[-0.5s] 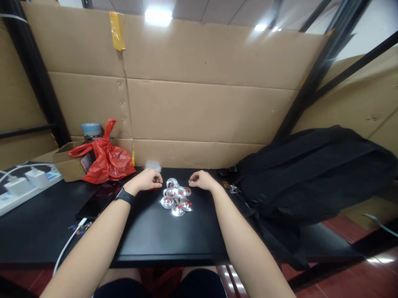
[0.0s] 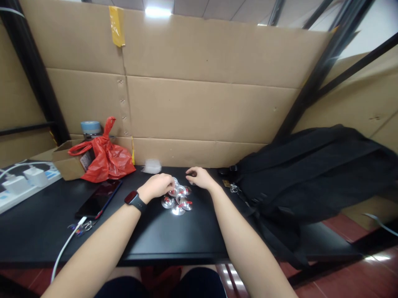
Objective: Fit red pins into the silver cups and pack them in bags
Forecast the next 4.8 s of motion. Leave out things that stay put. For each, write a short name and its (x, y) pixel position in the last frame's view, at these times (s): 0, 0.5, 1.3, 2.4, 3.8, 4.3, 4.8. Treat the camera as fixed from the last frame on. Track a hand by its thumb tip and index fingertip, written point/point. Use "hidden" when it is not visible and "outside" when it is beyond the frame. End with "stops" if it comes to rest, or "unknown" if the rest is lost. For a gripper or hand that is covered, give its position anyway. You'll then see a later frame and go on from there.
silver cup: (172, 190) (173, 173) (174, 173) (174, 173) (192, 180) hidden hidden
small red pin: hidden hidden hidden (170, 175) (154, 184) hidden hidden
left hand: (173, 189)/(171, 192) (172, 171)/(173, 173) (173, 174)/(173, 176) (173, 177)/(174, 176) (154, 187)/(157, 184) (166, 195)/(172, 197) (165, 190)/(167, 194)
right hand: (187, 178)/(186, 175) (172, 178)/(171, 170) (178, 172)/(176, 171) (177, 170)/(176, 171) (192, 175)/(190, 177) (188, 175)/(186, 176) (185, 176)/(183, 175)

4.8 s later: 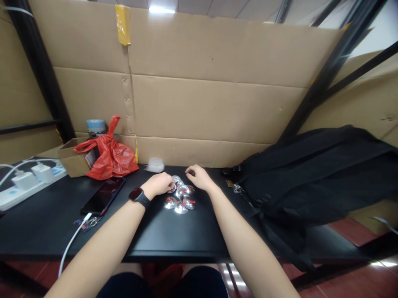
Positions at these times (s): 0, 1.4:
silver cup: (172, 188) (195, 179)
small red pin: (172, 186) (155, 179)
left hand: (168, 189)/(170, 192) (155, 181)/(158, 179)
right hand: (188, 175)/(186, 174) (195, 184)/(193, 179)

